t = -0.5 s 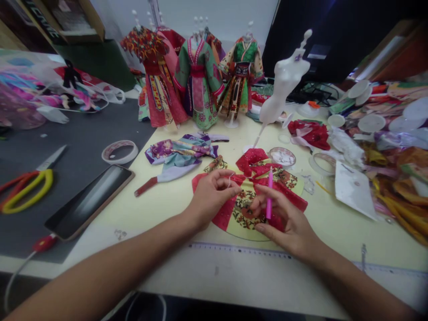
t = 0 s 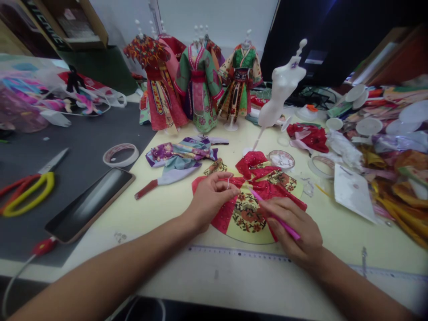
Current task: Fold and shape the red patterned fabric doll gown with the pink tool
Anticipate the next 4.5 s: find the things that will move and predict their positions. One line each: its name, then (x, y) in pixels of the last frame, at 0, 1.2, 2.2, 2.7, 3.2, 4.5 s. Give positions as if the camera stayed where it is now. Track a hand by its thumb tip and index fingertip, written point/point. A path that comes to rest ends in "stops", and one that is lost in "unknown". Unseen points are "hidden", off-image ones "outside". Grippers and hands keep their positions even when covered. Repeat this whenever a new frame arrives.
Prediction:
left hand: (241, 190)/(233, 176) (242, 192)/(235, 177) (243, 193)/(235, 178) (243, 193)/(236, 178) (243, 193)/(235, 178) (246, 200)/(245, 192)
right hand: (271, 220)/(261, 203) (272, 221)/(261, 213) (272, 221)/(262, 213) (272, 221)/(263, 213) (275, 221)/(264, 213) (270, 219)/(264, 223)

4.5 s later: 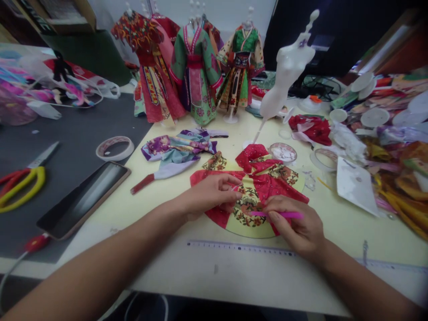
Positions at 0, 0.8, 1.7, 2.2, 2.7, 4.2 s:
pink craft tool: (278, 214) (269, 215) (269, 213) (270, 212) (267, 212) (273, 198)
left hand: (246, 195)/(245, 186) (250, 196)/(247, 191) (251, 207)/(258, 193) (226, 217)/(246, 208) (230, 222)/(253, 216) (231, 216)/(247, 206)
right hand: (272, 214)/(265, 218) (263, 216)/(257, 219) (261, 214)/(256, 216) (262, 213)/(255, 214) (260, 213)/(255, 214) (271, 197)/(262, 200)

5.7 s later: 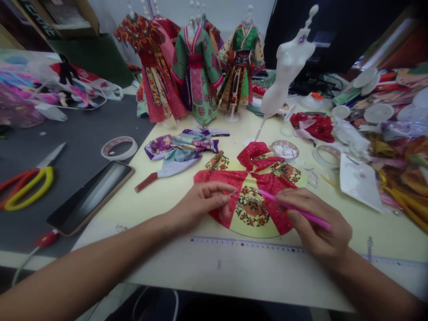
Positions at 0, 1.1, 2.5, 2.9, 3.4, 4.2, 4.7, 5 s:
pink craft tool: (293, 209) (269, 209) (270, 221) (269, 219) (264, 226) (277, 210) (273, 209) (273, 208)
thin strip of white tape: (232, 195) hidden (240, 220) (241, 221) (241, 216) (241, 208) (235, 207) (231, 206)
left hand: (231, 197)/(236, 192) (240, 226)/(258, 211) (243, 223)/(243, 228) (243, 226)/(246, 228) (239, 224)/(245, 228) (243, 215)/(242, 208) (238, 215)/(247, 211) (233, 220)/(253, 214)
right hand: (289, 210)/(278, 198) (256, 215)/(248, 216) (251, 222)/(249, 224) (251, 224)/(249, 226) (254, 228)/(251, 232) (259, 214)/(249, 217) (256, 217)/(242, 213) (260, 217)/(244, 215)

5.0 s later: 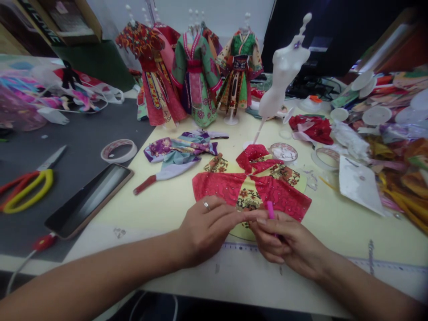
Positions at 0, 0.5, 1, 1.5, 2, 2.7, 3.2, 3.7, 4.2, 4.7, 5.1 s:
pink craft tool: (272, 211) (278, 222) (279, 222) (270, 230) (270, 231) (270, 230) (271, 234) (273, 219) (269, 198) (237, 213) (246, 211)
red and yellow patterned doll gown skirt: (250, 195) (250, 195) (250, 195) (250, 195) (250, 195) (250, 195) (250, 195) (250, 195) (247, 191) (251, 200) (254, 208)
thin strip of white tape: (229, 209) (223, 208) (222, 193) (222, 193) (221, 192) (221, 193) (221, 193) (204, 170) hidden hidden hidden
left hand: (231, 223)/(251, 217) (234, 213)/(237, 195) (234, 205)/(228, 188) (233, 204)/(227, 187) (233, 203)/(227, 187) (233, 203)/(227, 188) (233, 203)/(228, 188) (214, 179)/(208, 166) (206, 169)/(203, 159) (206, 172)/(206, 167) (220, 166)/(218, 159)
right hand: (258, 220)/(242, 218) (266, 208)/(249, 211) (272, 222)/(260, 219) (266, 229)/(252, 226) (265, 232)/(251, 227) (265, 231)/(252, 226) (265, 234)/(251, 229) (270, 224)/(255, 212) (263, 203)/(249, 188) (248, 236)/(233, 225) (259, 238)/(240, 227)

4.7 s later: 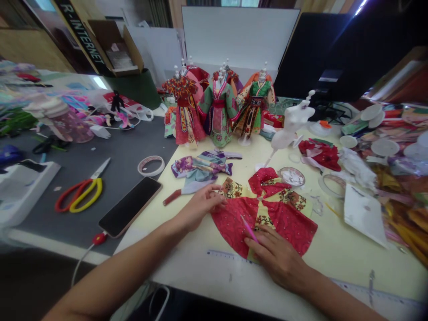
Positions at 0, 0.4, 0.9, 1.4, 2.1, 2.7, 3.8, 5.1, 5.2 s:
pink craft tool: (250, 231) (258, 230) (264, 214) (296, 233) (327, 221) (323, 256) (261, 284) (264, 290) (265, 293)
red and yellow patterned doll gown skirt: (262, 220) (264, 228) (261, 227) (262, 226) (266, 226) (269, 228) stops
left hand: (227, 195)/(225, 188) (240, 192)/(236, 184) (229, 199)/(227, 189) (233, 201)/(231, 186) (244, 226)/(242, 207) (249, 210)/(245, 196) (232, 244)/(248, 243) (239, 250)/(249, 241) (238, 249)/(248, 241)
right hand: (259, 252)/(247, 241) (268, 255)/(253, 244) (269, 237)/(259, 223) (298, 259)/(289, 241) (318, 230)/(315, 221) (314, 256)/(304, 250) (258, 284)/(253, 282) (260, 289)/(254, 287) (261, 292)/(255, 290)

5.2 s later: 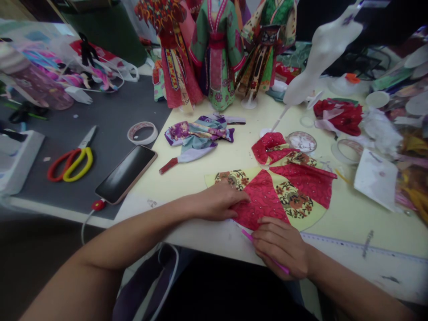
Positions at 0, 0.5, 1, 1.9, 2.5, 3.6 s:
pink craft tool: (263, 251) (259, 243) (258, 239) (261, 245) stops
right hand: (259, 250)/(253, 248) (256, 242)/(251, 240) (255, 240)/(251, 238) (258, 244)/(253, 242) (257, 242)/(252, 241) (258, 241)/(252, 239)

